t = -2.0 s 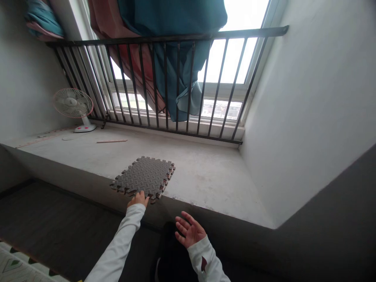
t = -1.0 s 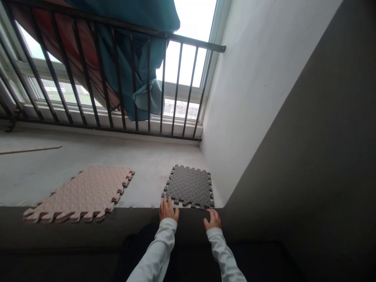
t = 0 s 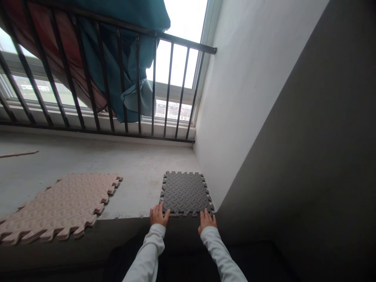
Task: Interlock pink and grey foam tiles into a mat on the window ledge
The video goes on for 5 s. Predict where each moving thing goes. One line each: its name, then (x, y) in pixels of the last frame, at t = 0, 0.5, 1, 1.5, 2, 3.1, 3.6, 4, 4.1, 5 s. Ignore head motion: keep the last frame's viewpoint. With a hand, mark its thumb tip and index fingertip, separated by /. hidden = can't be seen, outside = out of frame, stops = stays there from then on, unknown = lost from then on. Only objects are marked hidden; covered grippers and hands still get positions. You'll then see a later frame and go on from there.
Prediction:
pink foam tile: (65, 204) (65, 204) (65, 204) (67, 203) (66, 202) (143, 196) (134, 195) stops
left hand: (166, 209)/(163, 202) (168, 213)/(165, 203) (162, 216)/(161, 203) (82, 230)/(82, 225) (89, 222)/(90, 221) (171, 212)/(171, 204) (160, 211)/(163, 202) (158, 211)/(163, 203) (158, 211)/(164, 203) (168, 209)/(163, 203)
right hand: (201, 230)/(200, 212) (202, 225)/(202, 211) (195, 212)/(197, 201) stops

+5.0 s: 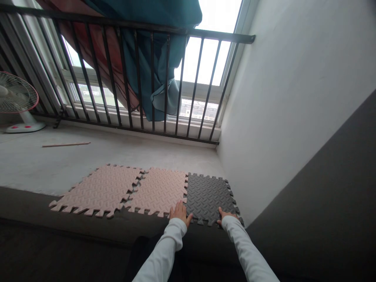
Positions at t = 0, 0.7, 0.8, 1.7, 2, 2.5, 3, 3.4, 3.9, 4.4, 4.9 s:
pink foam tile: (101, 190) (101, 190) (101, 190) (101, 190) (101, 190) (101, 190) (101, 190) (102, 189) (110, 188) (195, 191) (194, 191)
left hand: (190, 213)/(185, 205) (189, 203)/(186, 192) (189, 203)/(187, 193) (187, 196)/(188, 187) (188, 190)/(187, 181) (189, 183)/(189, 178) (174, 185)/(175, 176) (110, 215)/(109, 214) (133, 192)/(134, 189) (212, 219)/(214, 203) (168, 210)/(167, 199)
right hand: (218, 222)/(220, 208) (217, 222)/(219, 208) (217, 223)/(219, 208) (218, 224)/(219, 209) (218, 224)/(219, 209) (219, 225)/(219, 210) (219, 223)/(219, 209) (219, 222)/(219, 208) (218, 222)/(219, 208) (218, 222)/(220, 213) (208, 223)/(212, 208)

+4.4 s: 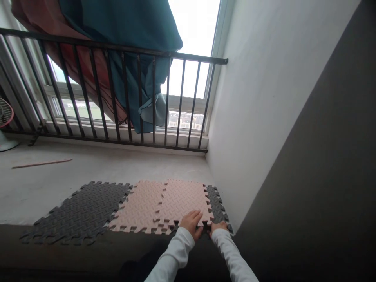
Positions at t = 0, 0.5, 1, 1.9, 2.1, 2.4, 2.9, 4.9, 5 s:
pink foam tile: (184, 201) (184, 202) (192, 186) (195, 174) stops
grey foam tile: (81, 211) (81, 211) (81, 211) (81, 211) (81, 211) (81, 211) (81, 211) (94, 189) (102, 184)
left hand: (201, 229)/(203, 213) (157, 226)/(157, 213) (170, 208)/(164, 200) (169, 209)/(163, 200) unknown
right hand: (208, 232)/(210, 222) (198, 234)/(202, 218) (192, 203)/(198, 197) (195, 187)/(201, 182) (189, 188)/(195, 182) (183, 188)/(188, 184) (179, 188)/(183, 184) (193, 190)/(203, 184) (193, 191)/(203, 184)

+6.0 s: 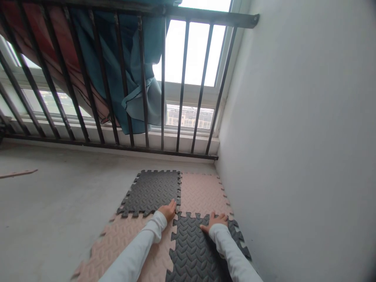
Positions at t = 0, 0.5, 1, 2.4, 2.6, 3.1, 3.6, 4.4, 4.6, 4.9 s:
left hand: (172, 211)/(177, 203) (170, 211)/(174, 203) (174, 209)/(174, 208) (178, 205)/(180, 200) (180, 207)/(180, 197) (182, 190)/(180, 182) (185, 185)/(183, 179) (186, 179)/(183, 173) (185, 181)/(183, 173) (176, 213)/(176, 202)

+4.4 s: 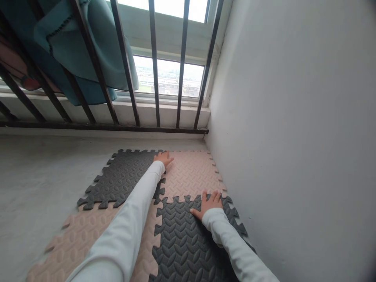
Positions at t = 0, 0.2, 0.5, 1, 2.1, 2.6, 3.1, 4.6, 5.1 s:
left hand: (173, 158)/(169, 152) (171, 161)/(168, 152) (162, 199)/(162, 185) (137, 210)/(130, 197) (165, 204)/(166, 195) (166, 194)/(167, 195) (163, 209)/(167, 194) (167, 206)/(166, 187) (166, 205)/(164, 187)

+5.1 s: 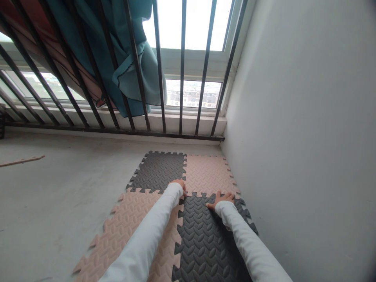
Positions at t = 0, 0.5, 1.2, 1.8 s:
left hand: (186, 198)/(184, 184) (189, 197)/(186, 183) (170, 272)/(174, 236) outside/(173, 275)
right hand: (205, 205)/(221, 191) (205, 205)/(221, 191) (210, 206)/(220, 192) outside/(218, 268)

